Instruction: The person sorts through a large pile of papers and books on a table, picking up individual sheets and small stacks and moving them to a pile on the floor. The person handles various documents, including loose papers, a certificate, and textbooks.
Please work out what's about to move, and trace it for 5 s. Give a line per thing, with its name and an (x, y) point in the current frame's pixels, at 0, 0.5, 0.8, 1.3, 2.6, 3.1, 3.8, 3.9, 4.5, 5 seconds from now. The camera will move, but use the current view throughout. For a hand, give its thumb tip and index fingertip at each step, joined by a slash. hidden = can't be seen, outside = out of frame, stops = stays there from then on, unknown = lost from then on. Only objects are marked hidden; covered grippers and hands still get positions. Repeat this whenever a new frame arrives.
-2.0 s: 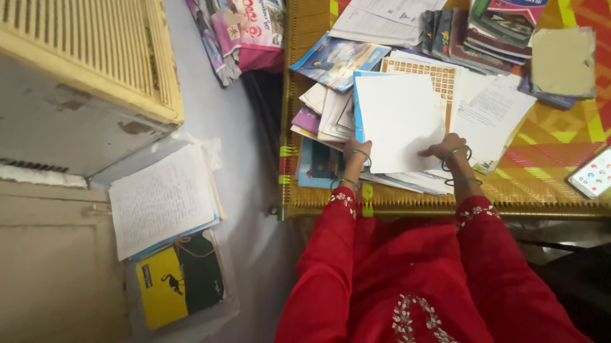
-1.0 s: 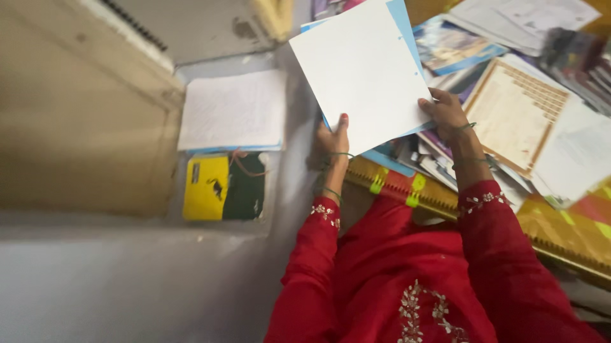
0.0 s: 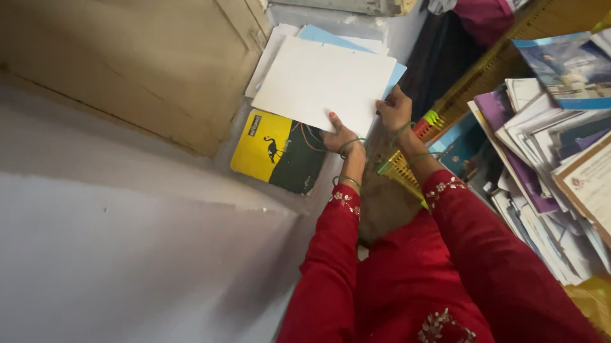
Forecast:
white and blue sheets: (327, 84) (317, 85) (317, 74) stops
brown-bordered certificate: (590, 189) (590, 189) (590, 189) (590, 189) (569, 190) (595, 186) (557, 90) (525, 78) (333, 74) (269, 119)
left hand: (333, 110)/(332, 125) (330, 108)/(312, 126) (336, 98)/(304, 118) (375, 49)/(388, 26) (590, 172)/(585, 151) (596, 175)/(599, 163) (535, 98)/(518, 105) (500, 90)/(485, 98) (325, 127)/(327, 132) (282, 164)/(284, 164)
right hand: (378, 103)/(379, 86) (369, 93)/(377, 76) (366, 90)/(368, 76) (449, 61)/(447, 44) outside outside outside (589, 137)/(588, 132) (402, 109)/(401, 86) (324, 116)/(316, 101)

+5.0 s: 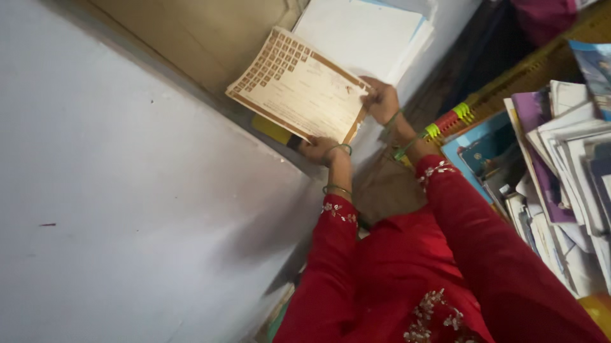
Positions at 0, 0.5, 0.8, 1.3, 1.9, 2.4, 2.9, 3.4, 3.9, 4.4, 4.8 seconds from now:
brown-bordered certificate: (302, 90) (303, 99) (301, 116) stops
purple illustrated notebook: (603, 186) (603, 186) (603, 186) (603, 186) (603, 186) outside outside (610, 225) outside (451, 43) (374, 45)
left hand: (308, 136)/(309, 137) (321, 121)/(281, 125) (355, 81)/(342, 66) (525, 57)/(569, 35) outside (608, 206)/(601, 176) (590, 210)/(583, 183) (564, 212)/(546, 201) (547, 141)/(529, 133) (413, 105)/(402, 111) (364, 92)/(361, 103)
right hand: (363, 97)/(360, 79) (360, 98)/(360, 73) (415, 76)/(421, 55) outside outside outside (603, 265)/outside (608, 273)/outside (606, 207)/outside (502, 117)/(522, 71) (440, 70)/(448, 51)

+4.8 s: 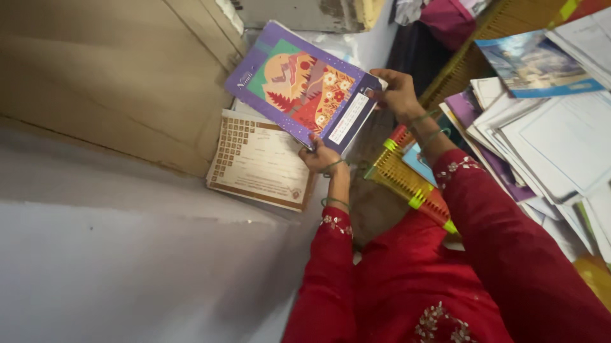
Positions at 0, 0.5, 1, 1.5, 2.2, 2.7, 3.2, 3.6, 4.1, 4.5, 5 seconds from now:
purple illustrated notebook: (305, 90) (298, 91) (293, 85) (307, 95) stops
blank blue-bordered sheets: (563, 145) (563, 145) (563, 145) (563, 145) (563, 145) (563, 145) (561, 157) (569, 154) (576, 164) (573, 182) (569, 179)
left hand: (311, 132)/(313, 141) (332, 116)/(296, 133) (334, 107)/(294, 127) (346, 79)/(356, 57) (556, 79)/(593, 63) (553, 142)/(536, 126) (568, 165)/(543, 131) (565, 165)/(540, 133) (560, 166)/(556, 143) (551, 177)/(552, 163) (549, 176)/(533, 169)
right hand: (369, 94)/(371, 75) (351, 94)/(369, 67) (339, 94)/(350, 71) (444, 75)/(450, 50) outside outside (594, 195)/(595, 193) (567, 198)/(579, 197) (599, 217)/(594, 218) (601, 213)/(596, 218) (603, 214)/outside

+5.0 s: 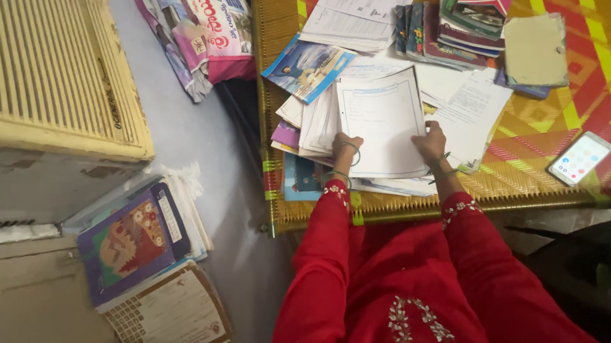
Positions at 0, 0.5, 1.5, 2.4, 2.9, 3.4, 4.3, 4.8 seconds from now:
blank blue-bordered sheets: (382, 124) (346, 103) (125, 252) (107, 255) (121, 250) stops
handwritten bordered sheets: hidden hidden (365, 110) (365, 110) (365, 110) (365, 110) (376, 119) (376, 122)
left hand: (362, 140)/(351, 141) (324, 129)/(314, 128) (139, 290)/(138, 284) (136, 263)/(135, 292) (166, 204)/(170, 180) (262, 133)/(274, 112) (350, 138)/(340, 135) (348, 144)/(338, 135)
right hand: (413, 138)/(425, 126) (384, 135)/(392, 100) (173, 218)/(164, 205) (160, 228)/(167, 196) (236, 161)/(221, 146) (398, 109)/(375, 94) (411, 147)/(416, 134) (412, 153)/(414, 143)

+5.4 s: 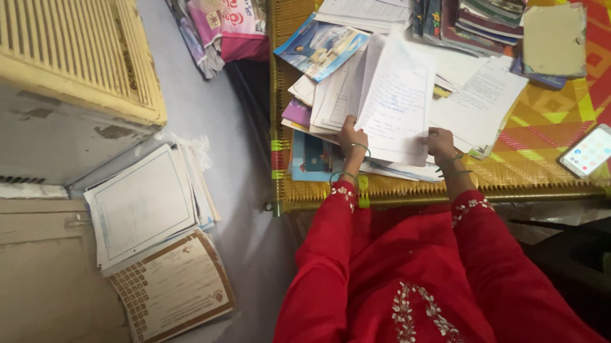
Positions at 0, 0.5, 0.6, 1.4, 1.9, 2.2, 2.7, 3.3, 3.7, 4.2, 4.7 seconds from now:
handwritten bordered sheets: (396, 103) (401, 110) (400, 110) (413, 99) (395, 54) (305, 97) (147, 160) (147, 211) (123, 210) (126, 206) (126, 206)
left hand: (359, 129)/(356, 121) (365, 137)/(359, 131) (366, 139)/(357, 131) (383, 131)/(377, 121) (348, 108)/(342, 89) (286, 130)/(275, 111) (161, 202)/(133, 200) (153, 241)/(136, 249) (144, 227)/(116, 257) (144, 217)/(114, 251) (169, 143)/(151, 142)
right hand: (418, 138)/(422, 131) (424, 121)/(427, 118) (426, 122)/(431, 119) (427, 126)/(438, 117) (416, 91)/(422, 72) (343, 83)/(341, 58) (201, 164)/(159, 124) (190, 166)/(191, 151) (170, 184)/(166, 159) (176, 185)/(167, 155) (247, 115)/(245, 86)

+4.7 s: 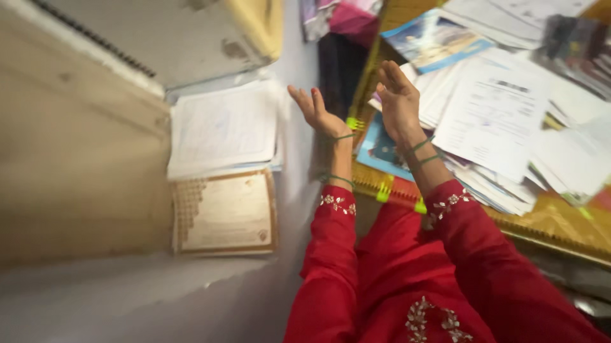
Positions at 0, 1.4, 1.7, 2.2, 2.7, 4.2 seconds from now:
printed form with bold heading: (495, 114) (490, 121) (496, 123) (500, 119) (532, 103) (232, 139)
left hand: (314, 90)/(290, 86) (452, 124)/(445, 109) (458, 128)/(448, 111) (461, 134)/(456, 119) (456, 124)/(450, 115) (257, 167)/(228, 178)
right hand: (381, 91)/(390, 63) (514, 148)/(523, 142) (508, 155)/(512, 150) (530, 155)/(534, 140) (527, 139)/(537, 141) (278, 136)/(282, 109)

